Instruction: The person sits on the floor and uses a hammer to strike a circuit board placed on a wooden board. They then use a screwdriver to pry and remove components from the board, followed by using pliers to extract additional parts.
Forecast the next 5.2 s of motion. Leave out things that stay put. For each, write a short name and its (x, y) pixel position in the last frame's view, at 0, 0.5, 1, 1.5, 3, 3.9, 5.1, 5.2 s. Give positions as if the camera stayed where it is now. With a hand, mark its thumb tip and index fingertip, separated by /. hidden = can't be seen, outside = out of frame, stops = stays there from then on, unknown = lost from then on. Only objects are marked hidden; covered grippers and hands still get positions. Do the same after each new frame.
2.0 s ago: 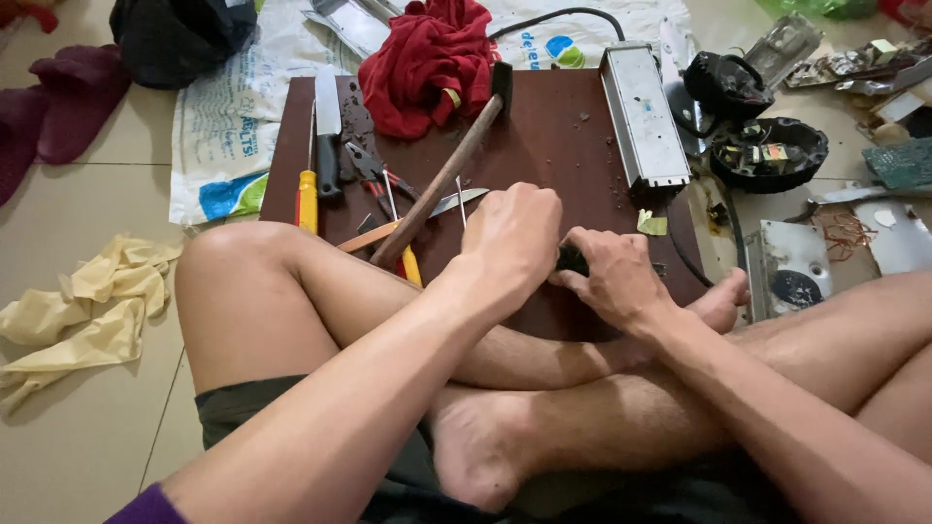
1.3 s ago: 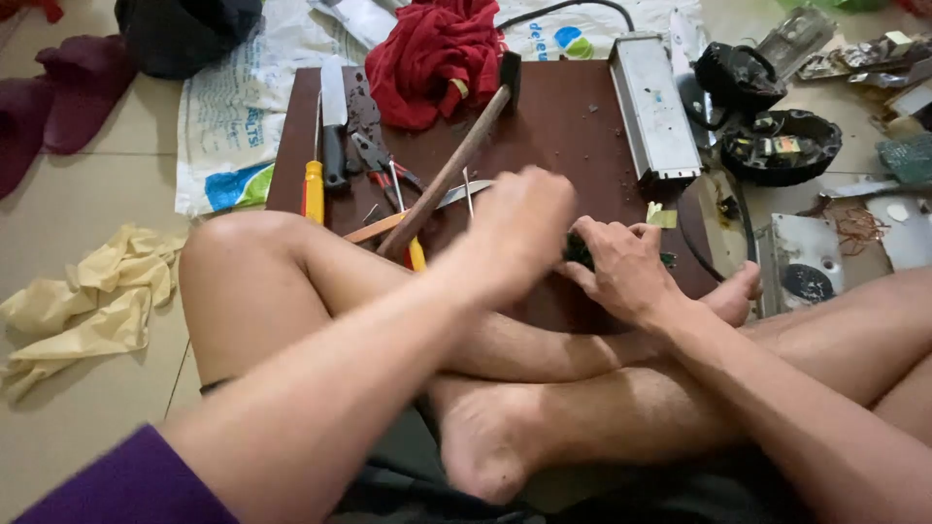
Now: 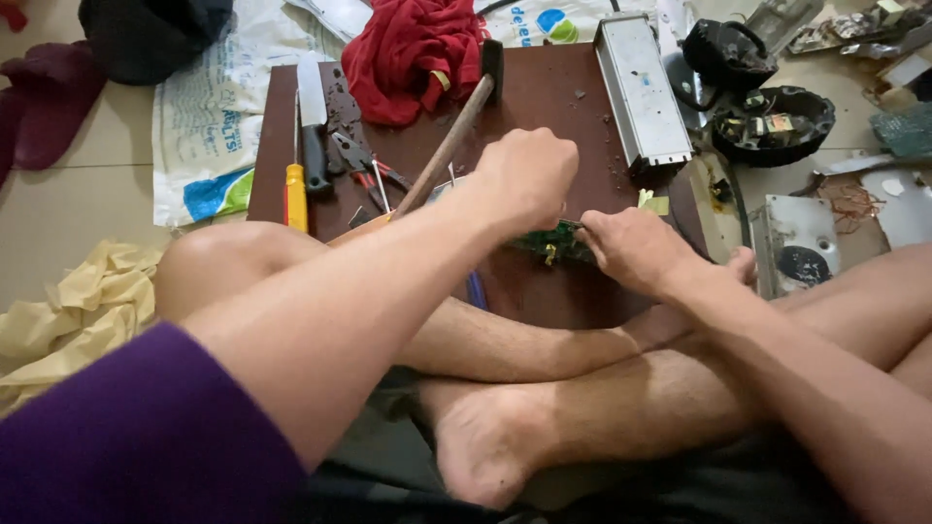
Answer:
green circuit board: (561, 242) (573, 239) (559, 233) (558, 234) (582, 246) (580, 257) (581, 243) (581, 241)
orange and blue screwdriver: hidden hidden hidden hidden (554, 256) (541, 257) (539, 256) (535, 249)
left hand: (555, 196)/(550, 187) (534, 212)/(534, 212) (564, 234)/(551, 240) (534, 257)/(536, 258) (548, 274)/(536, 266) (534, 273)/(528, 266) (529, 260)/(529, 258) (530, 254)/(530, 255)
right hand: (581, 235)/(597, 243) (586, 232)/(596, 240) (583, 238)/(591, 244) (579, 240)/(590, 246) (578, 231)/(589, 251) (564, 244)/(582, 261) (566, 224)/(600, 213) (568, 222)/(595, 214)

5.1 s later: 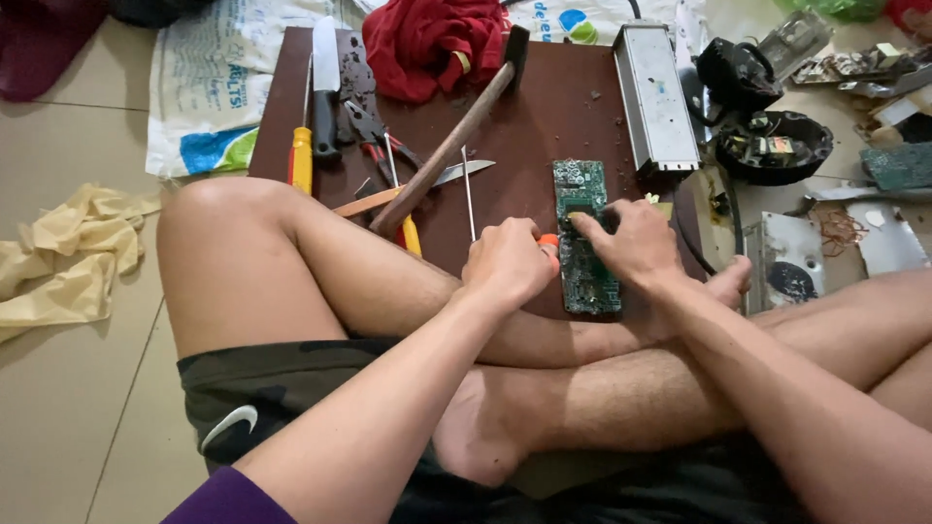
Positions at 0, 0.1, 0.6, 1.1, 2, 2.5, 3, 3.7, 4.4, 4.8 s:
green circuit board: (585, 239) (585, 237) (587, 242) (589, 240) (589, 247) (619, 214) (628, 223) (624, 236) (622, 234) (625, 227)
red and black pliers: (376, 141) (376, 141) (376, 141) (376, 141) (376, 141) (376, 141) (376, 141) (376, 141) (376, 141) (416, 139)
small knife with orange wooden handle: (412, 188) (412, 188) (412, 188) (412, 188) (412, 188) (412, 188) (412, 188) (421, 165) (485, 218) (504, 223)
yellow and red screwdriver: (409, 230) (409, 230) (409, 230) (409, 230) (409, 230) (409, 230) (409, 230) (409, 230) (459, 225) (496, 211)
thin screwdriver with clear blue handle: (470, 218) (470, 218) (470, 218) (470, 218) (470, 218) (470, 218) (492, 181) (510, 223) stops
small black and yellow transformer: (578, 218) (579, 219) (577, 226) (579, 226) (579, 234) (600, 201) (618, 192) (607, 211) (606, 212) (601, 215)
left hand: (541, 246)/(538, 246) (542, 240)/(539, 242) (534, 232)/(533, 239) (537, 230)/(537, 250) (538, 238)/(532, 244) (516, 250)/(500, 237) (488, 225)/(475, 215) (437, 179)/(410, 157) (467, 172)/(445, 177) (440, 153)/(373, 137)
right hand: (574, 218)/(606, 212) (576, 216)/(601, 213) (580, 223)/(584, 214) (570, 239)/(598, 225) (599, 212)/(625, 210) (627, 182)/(619, 187) (674, 168)/(605, 187) (662, 187)/(599, 201) (655, 184)/(596, 203) (658, 178)/(607, 201)

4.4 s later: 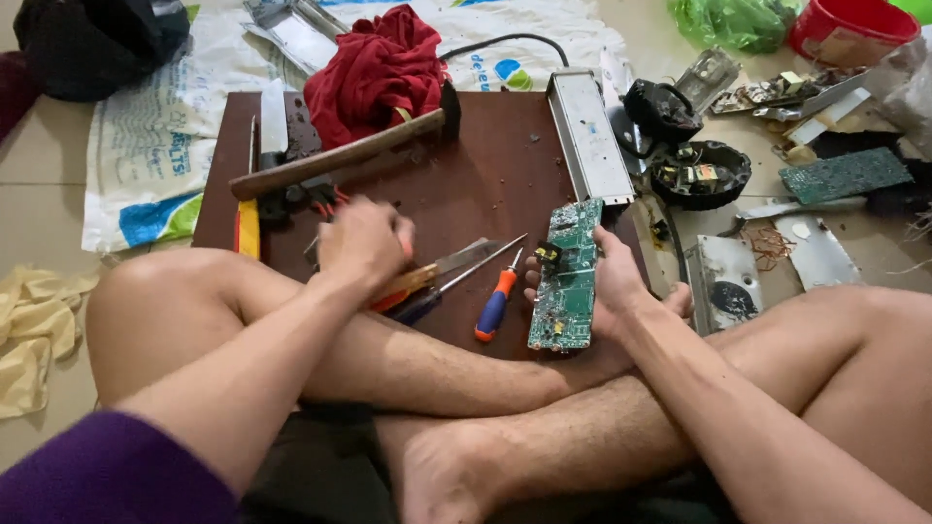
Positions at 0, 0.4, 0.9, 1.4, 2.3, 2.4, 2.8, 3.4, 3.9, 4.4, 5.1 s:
green circuit board: (566, 275) (569, 268) (571, 255) (569, 253) (583, 258) (559, 266) (571, 261) (555, 294) (561, 309) (569, 297) (560, 279)
red and black pliers: (320, 196) (360, 197) (421, 197) (517, 265) (504, 252) (494, 243) (468, 231) (455, 273) (452, 281) (475, 274) (471, 258)
small knife with orange wooden handle: (434, 271) (428, 245) stops
yellow and red screwdriver: (390, 300) (390, 281) stops
small black and yellow transformer: (549, 255) (545, 258) (557, 228) (550, 233) (557, 230) (531, 237) (543, 227) (521, 268) (524, 288) (529, 263) (530, 248)
left hand: (410, 229)/(390, 234) (386, 209)/(317, 199) (401, 247)/(399, 223) (500, 294)/(468, 263) (489, 286)/(477, 269) (485, 276)/(466, 259) (444, 280)/(450, 225) (407, 303)/(446, 249) (414, 312)/(449, 258) (463, 304)/(437, 291) (453, 294)/(449, 255)
right hand: (590, 227)/(539, 247) (592, 220)/(549, 244) (612, 213)/(544, 224) (609, 216)/(541, 226) (602, 206)/(550, 236) (585, 210)/(528, 235) (586, 220)/(542, 241) (553, 235)/(516, 289) (541, 256)/(508, 316) (554, 235)/(517, 285) (560, 228)/(517, 261)

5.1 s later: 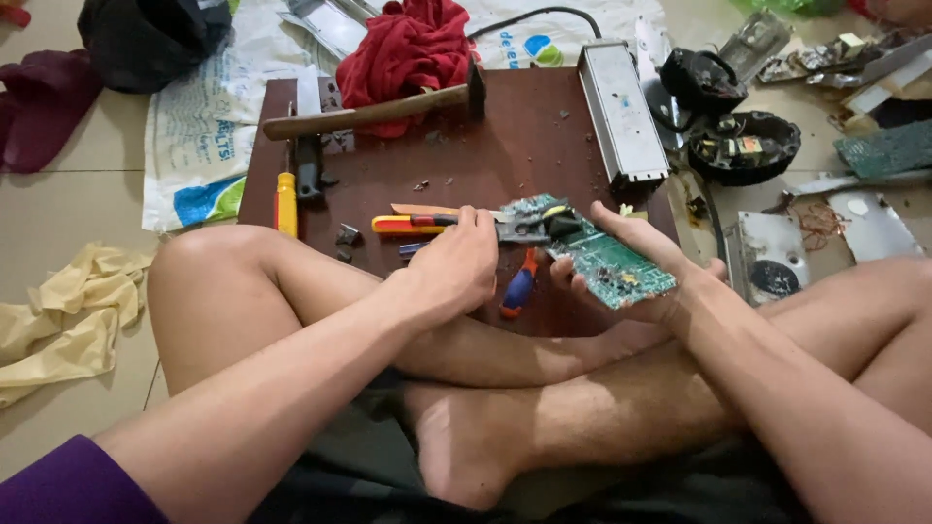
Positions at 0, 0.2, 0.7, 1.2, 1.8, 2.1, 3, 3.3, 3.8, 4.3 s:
green circuit board: (590, 252) (583, 278) (598, 234) (578, 244) (576, 246) (568, 240) (576, 223) (574, 227) (561, 236) (595, 223)
red and black pliers: (499, 230) (488, 239) (494, 215) (500, 217) (513, 222) (509, 224) (495, 249) (498, 271) (499, 273) (498, 237)
small black and yellow transformer: (559, 220) (546, 258) (576, 204) (558, 222) hidden hidden hidden hidden hidden (567, 209)
left hand: (481, 266)/(478, 228) (469, 270)/(481, 231) (476, 242)/(471, 217) (483, 231)/(467, 235) (573, 206)/(540, 225) (580, 229)/(538, 233) (554, 221)/(534, 225) (547, 224)/(537, 231) (547, 240)/(516, 239) (504, 294)/(470, 261)
right hand: (590, 199)/(546, 233) (576, 221)/(546, 270) (608, 176)/(560, 218) (575, 222)/(547, 234) (559, 233)/(550, 244) (548, 251)/(539, 239) (570, 238)/(556, 235) (569, 241)/(558, 238) (547, 252)/(540, 250) (586, 229)/(582, 227)

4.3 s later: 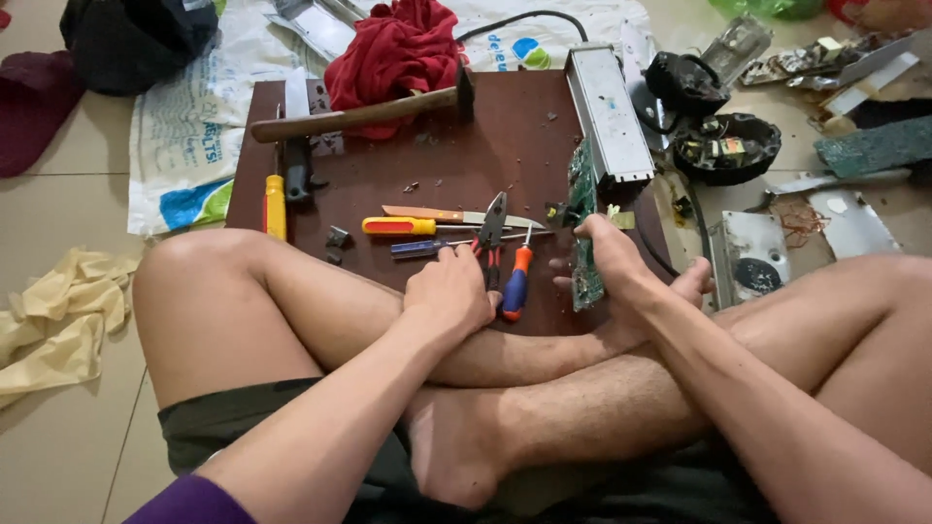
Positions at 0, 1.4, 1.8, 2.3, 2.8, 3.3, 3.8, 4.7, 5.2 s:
green circuit board: (584, 226) (570, 203) (570, 194) (594, 226) (595, 222) (584, 234) (581, 212) (577, 228) (577, 228)
red and black pliers: (489, 240) (546, 246) (545, 229) (534, 242) (488, 204) (432, 213) (427, 225) stops
small black and yellow transformer: (556, 213) (554, 210) (544, 212) (520, 218) (496, 224) (496, 224) (504, 249) (519, 298) (521, 274)
left hand: (495, 297)/(462, 264) (555, 271)/(549, 274) (575, 238)/(549, 277) (547, 254)/(549, 263) (477, 242)/(484, 255) (440, 251)/(417, 228) (497, 258)/(503, 229) (529, 275)/(524, 277) (513, 260)/(511, 272)
right hand: (575, 232)/(572, 230) (558, 222)/(571, 205) (552, 222)/(551, 228) (582, 196)/(599, 210) (606, 211)/(606, 219) (586, 236)/(605, 208) (546, 269)/(545, 229) (526, 270)/(533, 270) (527, 263)/(534, 268)

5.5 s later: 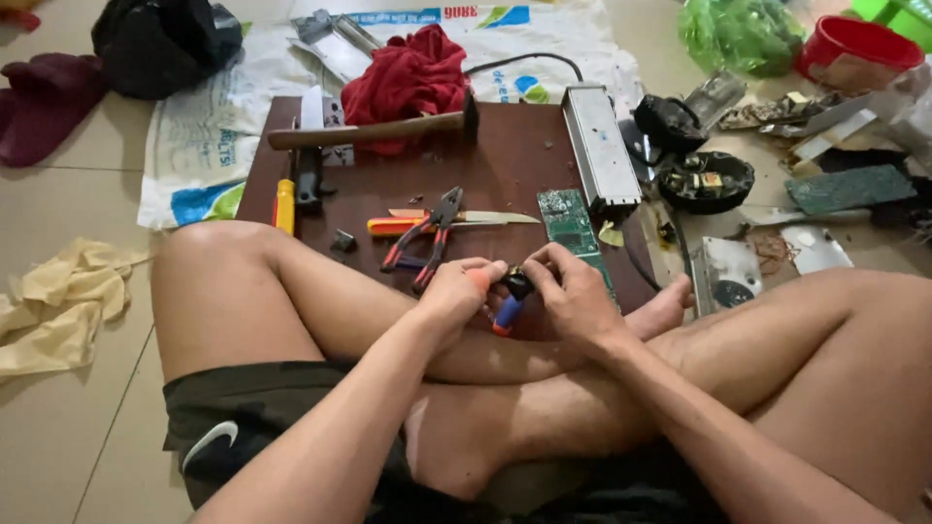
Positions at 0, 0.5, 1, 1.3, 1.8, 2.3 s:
orange and blue screwdriver: (508, 310) (508, 310) (508, 310) (525, 285) (498, 265) (502, 286)
small black and yellow transformer: (517, 282) (510, 274) (520, 279) (557, 280) (538, 281) (533, 281)
left hand: (506, 266)/(512, 276) (499, 256)/(503, 266) (526, 280)/(506, 275) (522, 307)/(509, 295) (490, 263)/(482, 277) (499, 282)/(493, 285)
right hand: (527, 262)/(526, 266) (519, 272)/(520, 261) (524, 267)/(523, 279) (550, 266)/(566, 275) (539, 292)/(544, 270) (542, 292)/(541, 272)

